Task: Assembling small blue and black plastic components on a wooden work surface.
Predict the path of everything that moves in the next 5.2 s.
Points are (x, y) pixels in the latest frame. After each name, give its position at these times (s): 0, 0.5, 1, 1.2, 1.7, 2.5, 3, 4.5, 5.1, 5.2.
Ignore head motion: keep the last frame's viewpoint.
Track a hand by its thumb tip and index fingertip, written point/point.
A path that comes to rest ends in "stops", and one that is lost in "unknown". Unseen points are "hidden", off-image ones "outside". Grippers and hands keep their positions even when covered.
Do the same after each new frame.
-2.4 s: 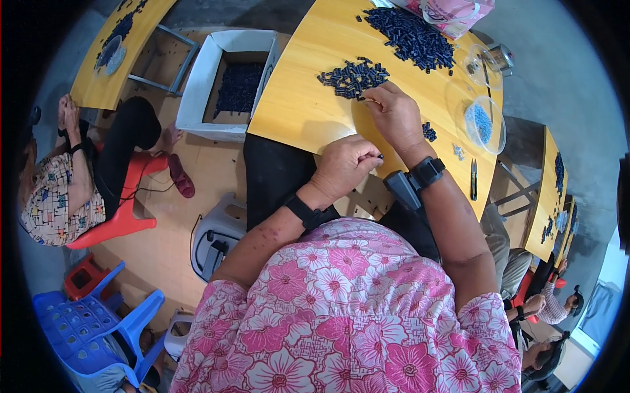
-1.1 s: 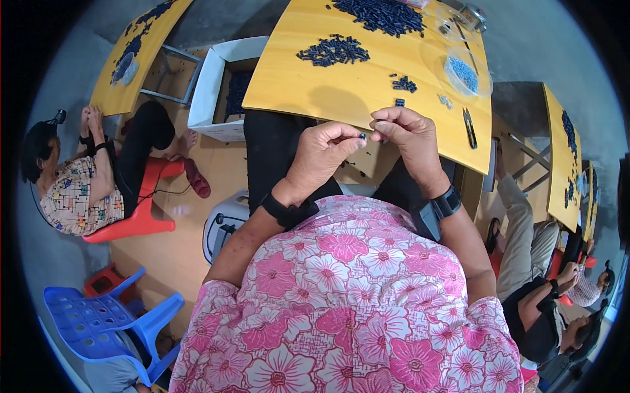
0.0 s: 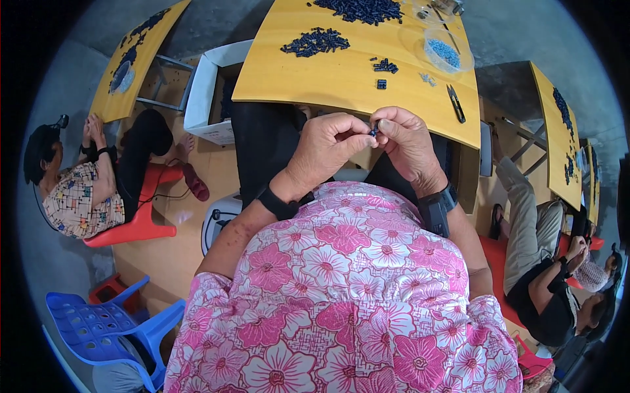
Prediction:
small black cylindrical housing with blue insert: (372, 134) (372, 134) (371, 132) (371, 132) (368, 135) (365, 132) (364, 134) (352, 93) (348, 97) hidden
left hand: (370, 140)/(369, 138) (366, 140)/(365, 139) (366, 140)/(365, 137) (366, 140)/(363, 137) (363, 140)/(360, 139) (359, 138)/(363, 138) (359, 140)/(363, 139) (346, 97)/(344, 93) (343, 99)/(340, 97) (342, 99)/(340, 97)
right hand: (380, 124)/(373, 116) (380, 126)/(372, 119) (379, 125)/(373, 121) (379, 127)/(374, 123) (371, 128)/(368, 129) (371, 126)/(362, 122) (372, 127)/(361, 122) (360, 98)/(352, 89) (341, 58)/(332, 47) (325, 58)/(312, 45)

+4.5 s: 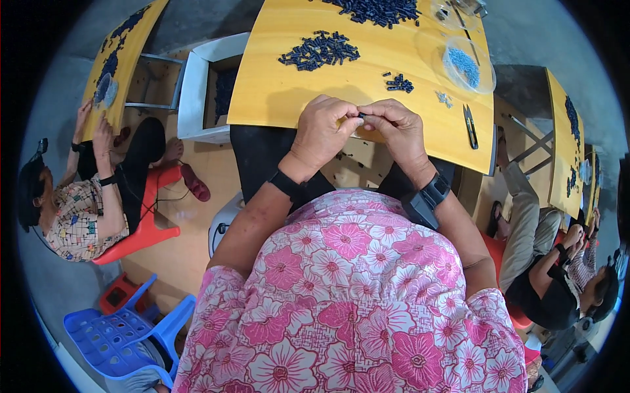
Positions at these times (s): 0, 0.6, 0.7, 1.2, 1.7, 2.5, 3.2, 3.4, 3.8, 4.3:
small black cylindrical housing with blue insert: (361, 116) (356, 116) hidden hidden hidden hidden (347, 113) (346, 107) (360, 116) (469, 139)
left hand: (355, 120)/(353, 115) (351, 119)/(347, 116) (350, 118)/(347, 116) (351, 119)/(344, 107) (349, 120)/(344, 108) (352, 119)/(343, 101) (342, 118)/(344, 113) (338, 114)/(343, 109) (354, 121)/(358, 116) (346, 123)/(350, 113)
right hand: (370, 121)/(362, 111) (350, 74)/(340, 60) (332, 74)/(317, 60) (315, 88)/(310, 78) (307, 99)/(308, 86) (302, 116)/(309, 92) (361, 86)/(353, 78) (365, 105)/(357, 95) (365, 121)/(356, 109) (474, 140)/(474, 137)

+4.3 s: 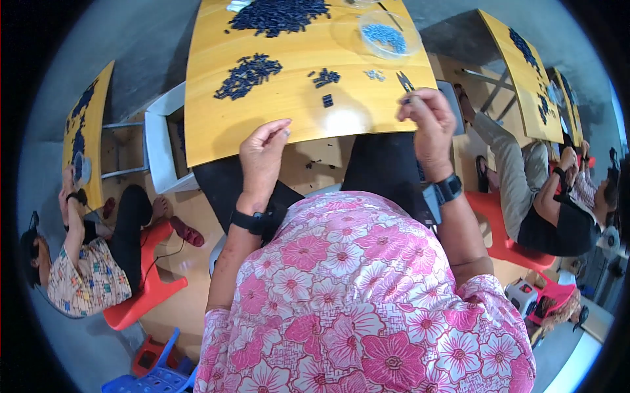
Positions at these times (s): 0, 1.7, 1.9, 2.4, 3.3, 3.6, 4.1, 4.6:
small black cylindrical housing with blue insert: (406, 101) (333, 109) (337, 113) (326, 128) (324, 135) stops
left hand: (287, 131)/(288, 121) (286, 142)/(291, 134) (293, 145)/(297, 136) (315, 141)/(314, 131) (320, 143)/(322, 138) (321, 144)/(323, 144) stops
right hand: (412, 100)/(410, 97) (339, 111)/(336, 106) (342, 115)/(340, 109) (332, 132)/(329, 128) (329, 141)/(323, 134) stops

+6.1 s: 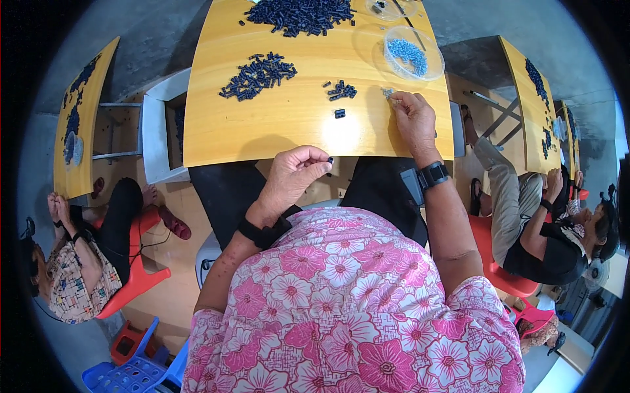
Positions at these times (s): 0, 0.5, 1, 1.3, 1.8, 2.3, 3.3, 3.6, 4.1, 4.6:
small black cylindrical housing with blue insert: hidden (327, 158) (328, 158) (328, 158) (327, 159) (324, 154) (322, 147) stops
right hand: (397, 105)/(396, 97) (397, 106)/(393, 98) (386, 104)/(381, 96) (386, 102)/(385, 97) (380, 101)/(381, 100) (382, 104)/(381, 102) (333, 146)/(327, 137) (331, 152)/(326, 140) (339, 146)/(329, 138) (332, 146)/(323, 138)

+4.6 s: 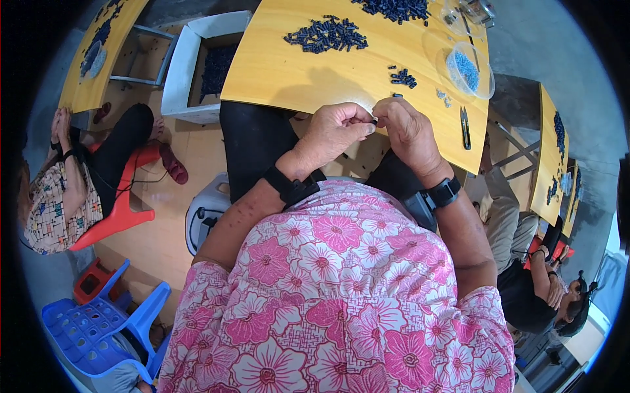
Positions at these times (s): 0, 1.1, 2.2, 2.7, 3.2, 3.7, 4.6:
small black cylindrical housing with blue insert: (374, 122) (370, 109) (361, 104) (365, 101) (365, 108) (363, 110) (361, 112)
left hand: (372, 128)/(372, 126) (363, 114)/(364, 113) (358, 109)/(355, 105) (360, 107)/(360, 104) (360, 113)/(357, 107) (358, 115)/(357, 110) (357, 118)/(355, 116)
right hand: (383, 125)/(378, 114) (374, 102)/(370, 100) (366, 103)/(366, 99) (372, 102)/(369, 98) (375, 112)/(371, 106) (378, 116)/(374, 110) (370, 117)/(365, 108)

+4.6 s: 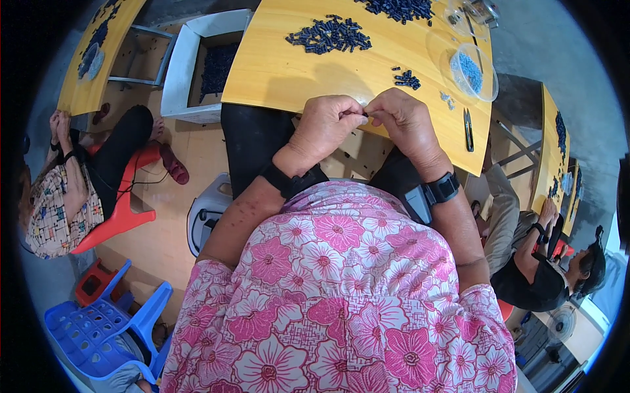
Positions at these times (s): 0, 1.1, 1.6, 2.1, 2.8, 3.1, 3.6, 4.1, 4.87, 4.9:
small black cylindrical housing with blue insert: (364, 114) (365, 107) (363, 110) (361, 107) (352, 101) (354, 103) (350, 106) (350, 106) (367, 136) (372, 140)
small black plastic sleeve: hidden hidden hidden hidden (354, 52) (355, 53) (364, 67) (363, 68) (384, 132) (387, 137)
left hand: (360, 119)/(359, 117) (360, 111)/(364, 112) (360, 113)/(365, 113) (355, 108)/(359, 108) (345, 107)/(348, 105) (349, 108)/(350, 105) (344, 112)/(347, 108) (347, 111)/(347, 110) (364, 143)/(365, 140) (367, 147)/(369, 143)
right hand: (374, 119)/(369, 110) (371, 116)/(365, 104) (367, 120)/(364, 109) (369, 113)/(366, 102) (365, 63)/(364, 53) (361, 57)/(359, 51) (372, 68)/(370, 63) (369, 72)/(366, 66) (391, 132)/(382, 127) (394, 137)/(384, 132)

